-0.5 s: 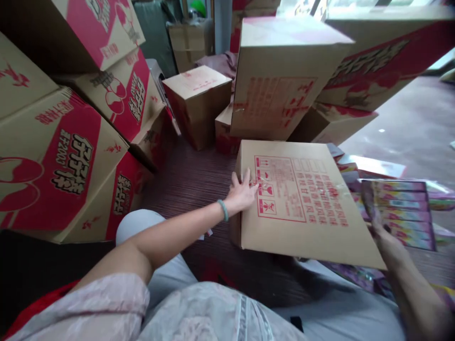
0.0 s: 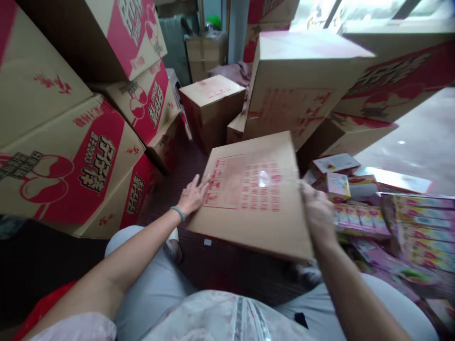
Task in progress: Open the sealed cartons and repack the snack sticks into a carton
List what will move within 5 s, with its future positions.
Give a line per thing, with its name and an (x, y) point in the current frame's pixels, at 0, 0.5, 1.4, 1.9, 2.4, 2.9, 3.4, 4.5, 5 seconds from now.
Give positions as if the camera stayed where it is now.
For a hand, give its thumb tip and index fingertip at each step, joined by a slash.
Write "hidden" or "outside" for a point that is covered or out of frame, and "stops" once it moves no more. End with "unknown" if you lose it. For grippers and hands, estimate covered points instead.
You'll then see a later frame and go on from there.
brown carton with red-printed tape: (250, 197) (195, 197) (213, 203) (236, 218) (228, 215) (213, 210) (213, 210) (222, 214) (223, 210)
small metal cutter: hidden (271, 213) (250, 170) (275, 188) (194, 187) hidden hidden (206, 187) (189, 189)
left hand: (210, 187)/(210, 179) (141, 194)/(138, 199) (158, 193)/(150, 204) (186, 213)/(175, 214) (184, 204)/(180, 202) (182, 199)/(177, 200) (183, 198)/(181, 200) stops
right hand: (303, 185)/(294, 182) (270, 209)/(268, 213) (251, 170)/(252, 172) (272, 196)/(274, 187) (198, 187)/(199, 191) (177, 187)/(182, 190) (183, 177)/(187, 181) (207, 188)/(211, 191) (190, 188)/(195, 190)

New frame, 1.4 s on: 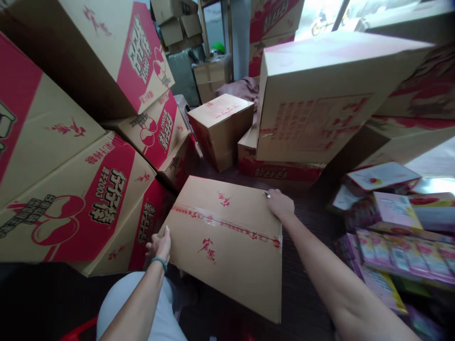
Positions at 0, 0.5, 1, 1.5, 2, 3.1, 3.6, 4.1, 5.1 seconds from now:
brown carton with red-printed tape: (226, 237) (255, 263) (245, 261) (225, 253) (226, 252) (237, 258) (238, 251) (236, 257) (240, 250)
small metal cutter: (267, 194) (303, 222) (203, 220) hidden hidden (216, 218) (198, 220) (227, 231) (293, 257)
left hand: (165, 226)/(158, 237) (194, 252)/(183, 251) (192, 242)/(188, 237) (190, 233)/(185, 234) (191, 232)/(190, 233) (191, 233)/(191, 235) stops
right hand: (268, 195)/(270, 196) (302, 233)/(301, 221) (206, 221)/(209, 224) (185, 218)/(191, 222) (191, 207)/(195, 210) (217, 221)/(223, 223) (199, 220)/(204, 221) (230, 232)/(237, 233) (303, 262)/(298, 259)

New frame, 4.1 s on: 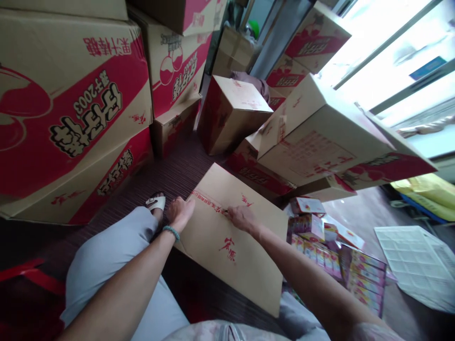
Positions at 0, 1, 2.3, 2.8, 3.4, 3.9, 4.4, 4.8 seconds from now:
small metal cutter: (225, 211) (268, 243) (237, 220) (235, 220) (236, 218) (238, 218) (236, 221) (243, 227)
left hand: (191, 202)/(184, 205) (193, 201)/(183, 206) (193, 200)/(187, 204) (192, 201)/(185, 203) (191, 204)/(186, 203) (207, 228)/(182, 202) (201, 239)/(182, 200) (200, 241)/(184, 199)
right hand: (230, 214)/(233, 216) (276, 248)/(270, 245) (235, 221)/(238, 221) (235, 219)/(237, 221) (233, 218)/(236, 222) (232, 215)/(235, 222) (229, 226)/(232, 223) (235, 231)/(239, 237)

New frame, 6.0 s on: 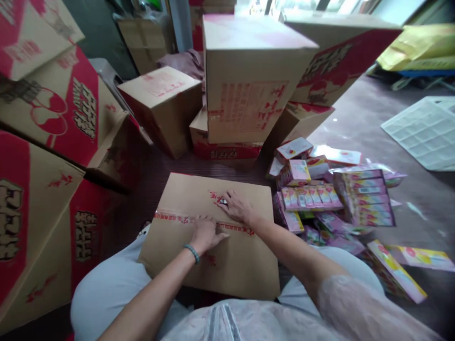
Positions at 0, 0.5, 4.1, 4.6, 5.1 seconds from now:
small metal cutter: (223, 202) (223, 199) (258, 232) (196, 226) (192, 231)
right hand: (219, 203)/(222, 198) (220, 202)/(223, 195) (259, 233)/(258, 229) (196, 226)/(199, 226) (192, 230)/(196, 235)

